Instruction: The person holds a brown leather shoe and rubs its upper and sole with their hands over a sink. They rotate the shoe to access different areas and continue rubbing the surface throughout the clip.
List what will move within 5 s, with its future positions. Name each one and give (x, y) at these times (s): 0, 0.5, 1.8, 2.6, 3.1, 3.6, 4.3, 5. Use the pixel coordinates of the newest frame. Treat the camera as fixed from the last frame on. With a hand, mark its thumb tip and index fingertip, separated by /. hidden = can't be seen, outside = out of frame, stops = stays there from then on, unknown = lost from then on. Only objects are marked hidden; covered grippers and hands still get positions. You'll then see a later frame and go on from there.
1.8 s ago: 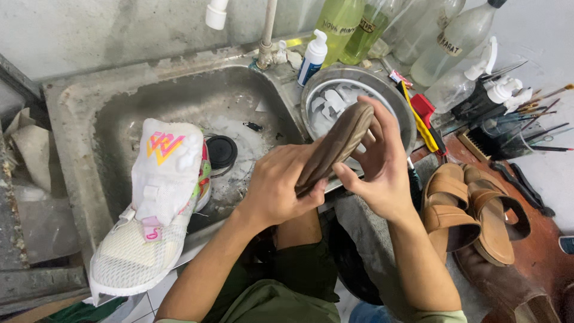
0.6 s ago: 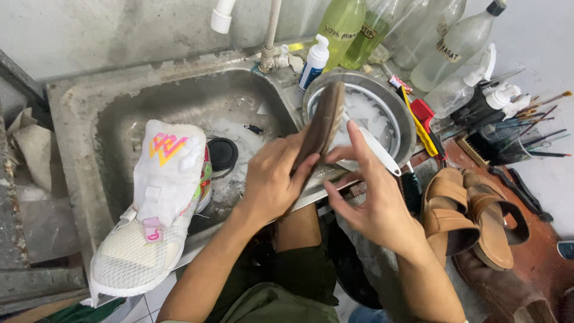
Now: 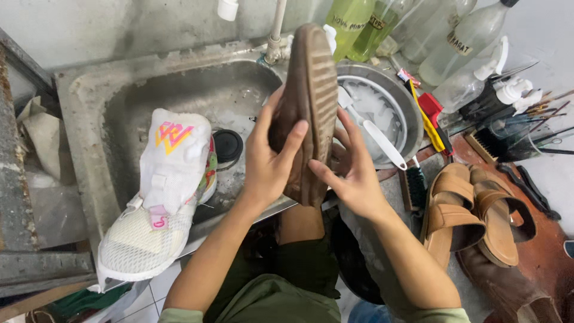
brown leather shoe: (308, 117) (289, 108) (319, 115) (337, 135) (355, 131) (309, 168) (308, 173) (294, 162)
left hand: (305, 125)/(286, 87) (300, 132)/(271, 104) (321, 155)/(297, 114) (335, 173)/(308, 130) (348, 195)/(320, 148) (323, 154)/(320, 136) (324, 165)/(299, 110) (298, 164)/(274, 140)
right hand: (310, 167)/(337, 112) (349, 164)/(360, 118) (335, 149)/(357, 100) (373, 145)/(366, 109) (391, 151)/(385, 145) (336, 161)/(326, 145) (338, 171)/(331, 162) (349, 195)/(355, 145)

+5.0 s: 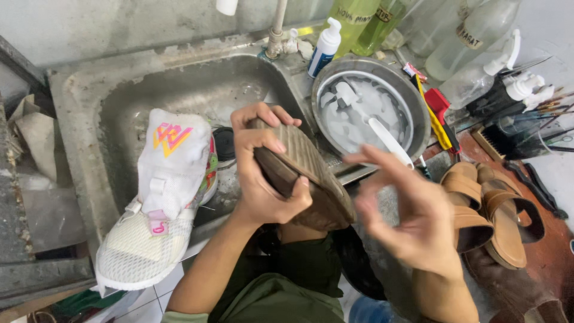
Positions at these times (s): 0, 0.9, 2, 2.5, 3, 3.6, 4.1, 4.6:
brown leather shoe: (300, 172) (292, 166) (280, 112) outside outside outside (378, 1) (324, 125)
left hand: (305, 174)/(279, 149) (305, 171)/(284, 144) (255, 101)/(234, 86) (313, 181)/(305, 133) (312, 214)/(307, 186) (306, 207)/(304, 179) (295, 149)/(298, 109) (336, 173)/(311, 113)
right hand: (358, 205)/(366, 152) (329, 181)/(323, 161) (328, 223)/(365, 111) (306, 34)/outside outside outside (441, 60)/(397, 56) (349, 162)/(375, 101)

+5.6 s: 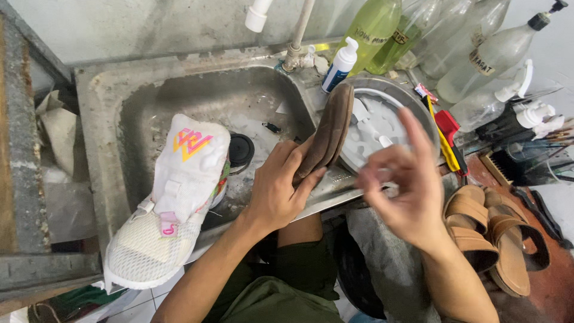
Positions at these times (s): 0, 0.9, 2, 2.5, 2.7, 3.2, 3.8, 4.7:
brown leather shoe: (326, 136) (339, 139) (327, 131) (311, 151) (310, 164) (311, 168) (316, 170) (316, 172)
left hand: (322, 175)/(315, 143) (332, 178)/(328, 138) (323, 168)/(312, 126) (317, 168)/(308, 130) (317, 173)/(314, 140) (320, 183)/(317, 144) (323, 184)/(321, 146) (322, 184)/(318, 150)
right hand: (363, 177)/(407, 115) (355, 157)/(368, 97) (336, 155)/(342, 116) (324, 185)/(336, 122) (326, 185)/(338, 127) (339, 178)/(349, 112) (339, 178)/(350, 104) (338, 180)/(346, 103)

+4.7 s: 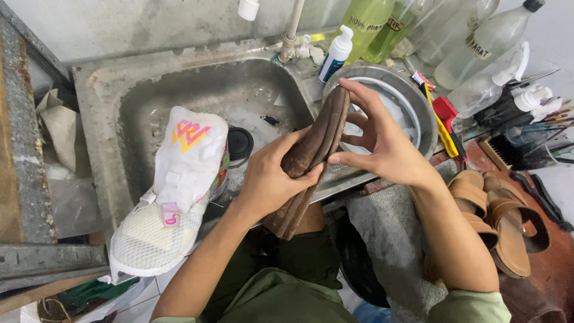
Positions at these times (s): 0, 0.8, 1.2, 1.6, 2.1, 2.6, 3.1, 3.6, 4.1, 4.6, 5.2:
brown leather shoe: (312, 157) (311, 159) (299, 159) (296, 160) (293, 160) (309, 154) (313, 152) (309, 153) (300, 154) (300, 148) (311, 148)
left hand: (319, 169)/(314, 135) (317, 172)/(308, 136) (312, 166)/(297, 138) (311, 168)/(293, 153) (308, 163)/(288, 152) (318, 175)/(298, 151) (319, 176)/(299, 157) (315, 176)/(295, 154) (303, 165)/(280, 151) (298, 163)/(274, 155) (310, 155)/(278, 114)
right hand: (334, 164)/(340, 87) (335, 166)/(352, 95) (318, 170)/(328, 144) (318, 167)/(317, 152) (316, 164)/(309, 149) (328, 168)/(329, 117) (328, 167)/(331, 117) (327, 173)/(327, 118) (305, 181)/(319, 117) (305, 172)/(313, 126) (317, 169)/(326, 111)

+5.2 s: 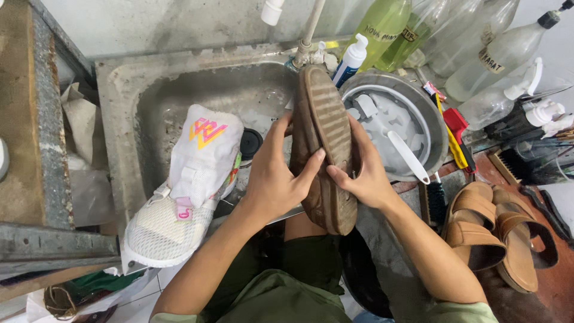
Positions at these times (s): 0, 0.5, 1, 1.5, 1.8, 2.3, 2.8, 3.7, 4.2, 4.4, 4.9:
brown leather shoe: (325, 150) (328, 150) (327, 150) (318, 149) (317, 150) (311, 148) (306, 147) stops
left hand: (324, 156)/(295, 115) (323, 147)/(281, 96) (322, 154)/(297, 108) (315, 151)/(289, 105) (309, 143)/(283, 102) (290, 128)/(264, 101) (291, 134)/(263, 101) (292, 136)/(266, 107) stops
right hand: (328, 171)/(339, 115) (332, 168)/(340, 115) (331, 162)/(337, 118) (330, 158)/(332, 118) (327, 156)/(329, 118) (307, 145)/(324, 103) (298, 143)/(308, 106) (298, 147)/(308, 114) (309, 146)/(316, 113) (299, 148)/(314, 112) (304, 150)/(321, 104)

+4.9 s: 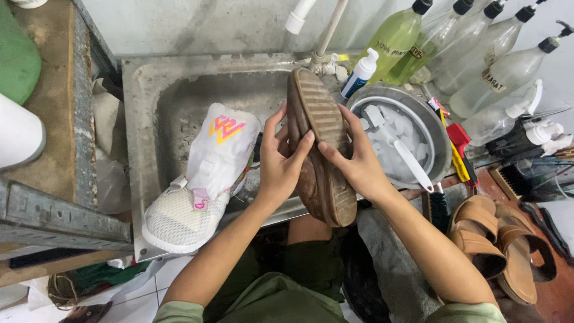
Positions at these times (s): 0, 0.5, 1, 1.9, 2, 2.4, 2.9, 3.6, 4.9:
brown leather shoe: (321, 148) (319, 145) (318, 140) (321, 142) (322, 142) (332, 141) (344, 139) (338, 142) (349, 147)
left hand: (313, 137)/(289, 109) (313, 138)/(287, 108) (320, 143)/(297, 107) (330, 149)/(310, 111) (331, 151)/(310, 112) (337, 163)/(320, 115) (341, 170)/(335, 131) (340, 159)/(328, 106) (352, 177)/(345, 123)
right hand: (320, 147)/(337, 107) (321, 147)/(333, 107) (326, 135)/(331, 94) (330, 136)/(339, 83) (330, 141)/(340, 83) (342, 150)/(346, 92) (353, 159)/(360, 94) (347, 143)/(361, 93) (356, 138)/(347, 95)

